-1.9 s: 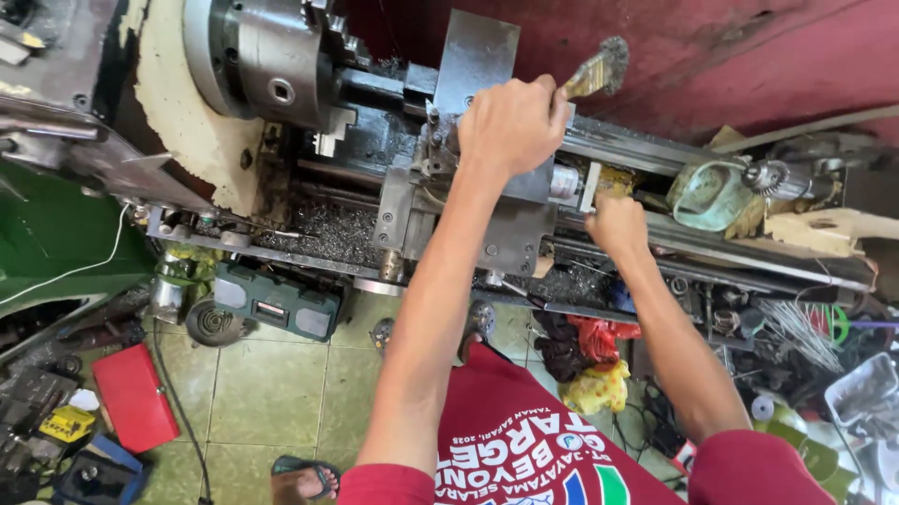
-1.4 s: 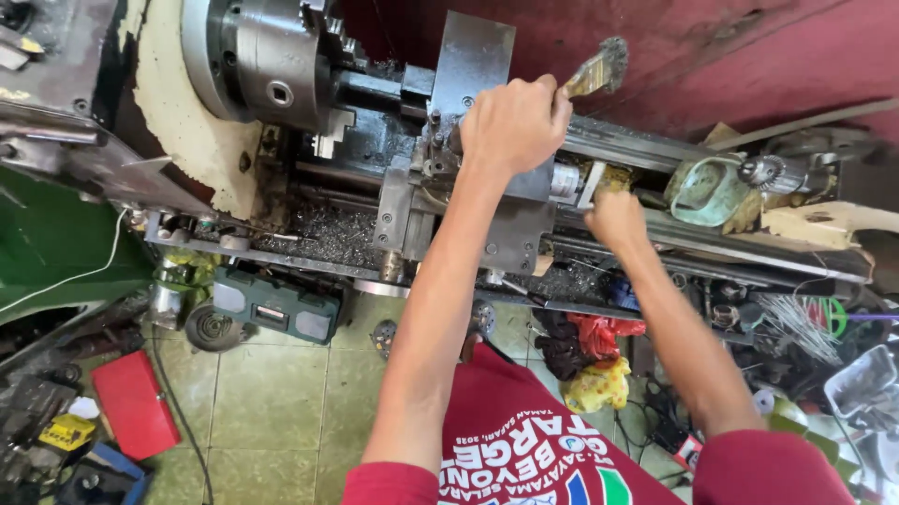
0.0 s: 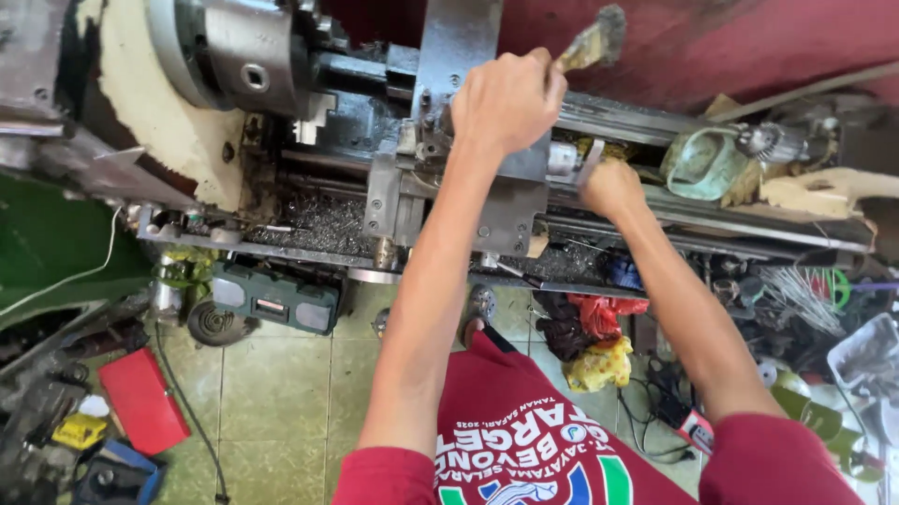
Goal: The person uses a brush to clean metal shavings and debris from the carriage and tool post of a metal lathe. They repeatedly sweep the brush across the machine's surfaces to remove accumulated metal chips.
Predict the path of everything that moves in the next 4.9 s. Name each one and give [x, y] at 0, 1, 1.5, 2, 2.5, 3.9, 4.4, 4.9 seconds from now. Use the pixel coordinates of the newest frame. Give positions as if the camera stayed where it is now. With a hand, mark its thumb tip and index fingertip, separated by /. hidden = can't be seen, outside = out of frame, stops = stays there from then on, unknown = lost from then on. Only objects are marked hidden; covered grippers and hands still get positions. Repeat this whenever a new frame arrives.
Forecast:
left hand: [559, 69]/[541, 93] [565, 68]/[548, 93] [567, 65]/[551, 89] [565, 66]/[549, 88] [569, 67]/[551, 88] [576, 70]/[558, 91] stops
right hand: [593, 189]/[590, 175] [597, 174]/[599, 176] [609, 180]/[617, 174] [588, 185]/[602, 186] [613, 187]/[614, 169] [614, 198]/[619, 189] [598, 183]/[606, 188] [617, 185]/[620, 189]

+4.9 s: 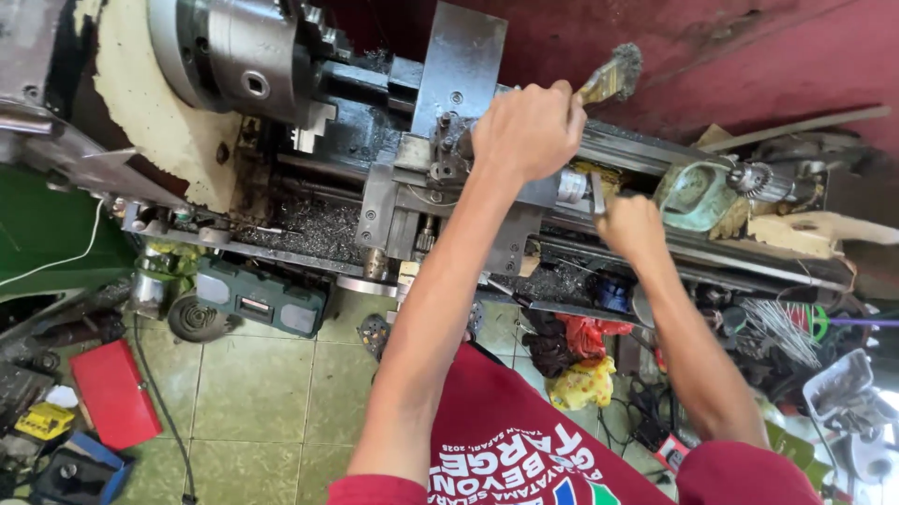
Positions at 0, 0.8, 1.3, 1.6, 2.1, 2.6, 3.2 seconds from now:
paintbrush with red-tipped handle: [601, 83] [604, 94] [607, 84] [608, 88] [608, 82] [600, 81] [604, 157]
lathe compound slide crank handle: [597, 192] [604, 199] [601, 190] [603, 194] [604, 191] [602, 192] [606, 210]
left hand: [579, 99]/[562, 120] [580, 108]/[563, 123] [584, 102]/[568, 123] [582, 100]/[566, 120] [582, 97]/[563, 114] [576, 95]/[558, 116] [573, 210]/[590, 210]
right hand: [611, 214]/[614, 217] [618, 188]/[616, 191] [601, 212]/[603, 176] [585, 225]/[612, 177] [578, 223]/[621, 188] [575, 219]/[617, 184] [579, 237]/[550, 235]

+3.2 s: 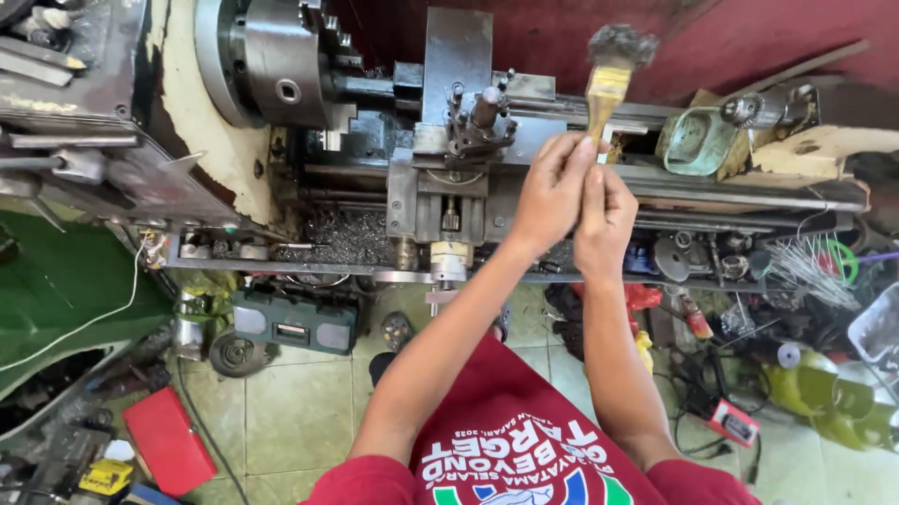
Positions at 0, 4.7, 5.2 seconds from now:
paintbrush with red-tipped handle: [607, 91] [434, 158] [431, 161]
left hand: [589, 143]/[604, 142] [352, 21]/[341, 12] [357, 23]/[344, 6]
right hand: [597, 172]/[569, 179] [427, 168]/[434, 155] [423, 172]/[431, 159]

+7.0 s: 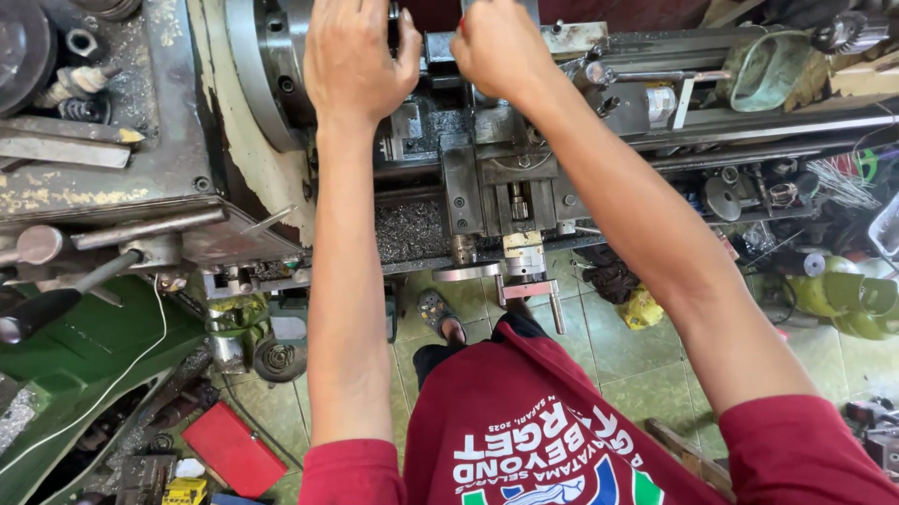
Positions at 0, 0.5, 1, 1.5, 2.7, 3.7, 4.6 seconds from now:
paintbrush with red-tipped handle: [465, 28] [468, 65] [468, 116] [510, 156] [500, 187] [526, 171] [490, 182]
left hand: [404, 19]/[391, 6] [405, 21]/[390, 2] [406, 15]/outside [406, 20]/outside stops
right hand: [464, 41]/[486, 51] [457, 66]/[476, 83] [458, 123]/[469, 131] [498, 176]/[496, 163] [517, 196]/[508, 185] [545, 178]/[527, 177] [518, 183]/[501, 184]

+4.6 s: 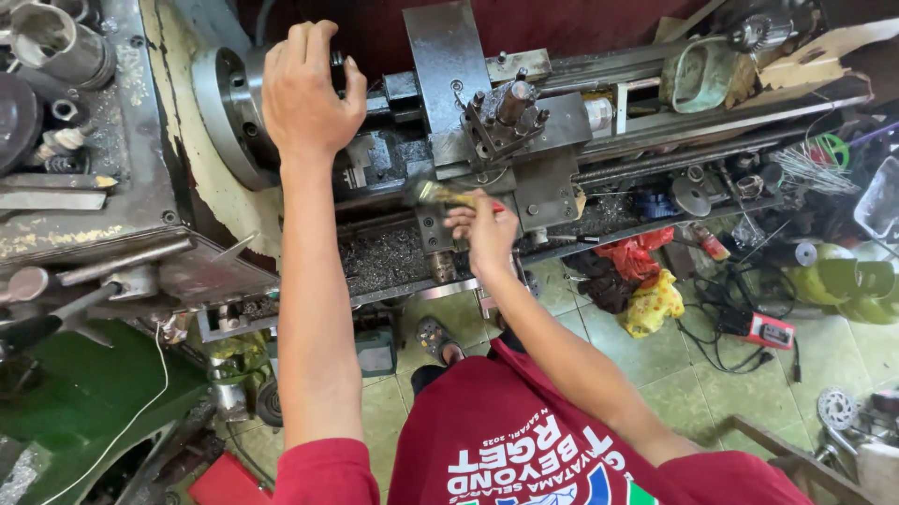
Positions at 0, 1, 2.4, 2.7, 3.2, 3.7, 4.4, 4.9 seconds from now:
paintbrush with red-tipped handle: [452, 196] [461, 195] [450, 172] [444, 144] [448, 168] [460, 166] [460, 192] [456, 187]
right hand: [478, 194]/[463, 197] [456, 212]/[459, 190] [448, 197]/[450, 178] [442, 170]/[444, 150] [445, 201]/[449, 177] [456, 192]/[458, 174] [467, 210]/[466, 190] [462, 210]/[464, 189]

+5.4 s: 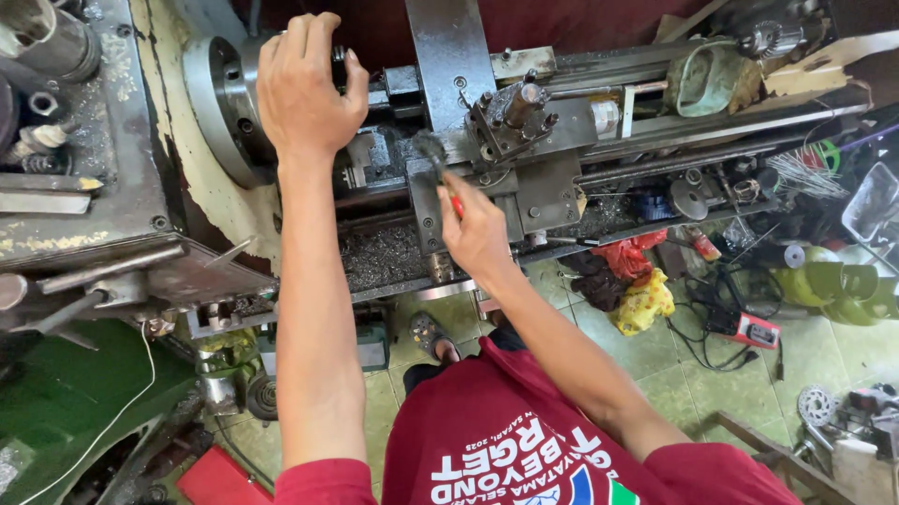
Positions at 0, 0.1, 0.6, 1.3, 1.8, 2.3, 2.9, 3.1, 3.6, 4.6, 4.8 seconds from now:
paintbrush with red-tipped handle: [441, 171] [462, 154] [428, 118] [452, 112] [461, 106] [443, 101] [420, 95] [411, 92] [420, 121] stops
right hand: [448, 191]/[447, 172] [454, 179]/[456, 162] [426, 129]/[430, 141] [442, 73]/[442, 89] [434, 64]/[446, 84] [433, 60]/[440, 62] [411, 79]/[427, 95] [406, 87]/[428, 101] [413, 102]/[434, 124] [413, 58]/[442, 72] [421, 94]/[433, 121]

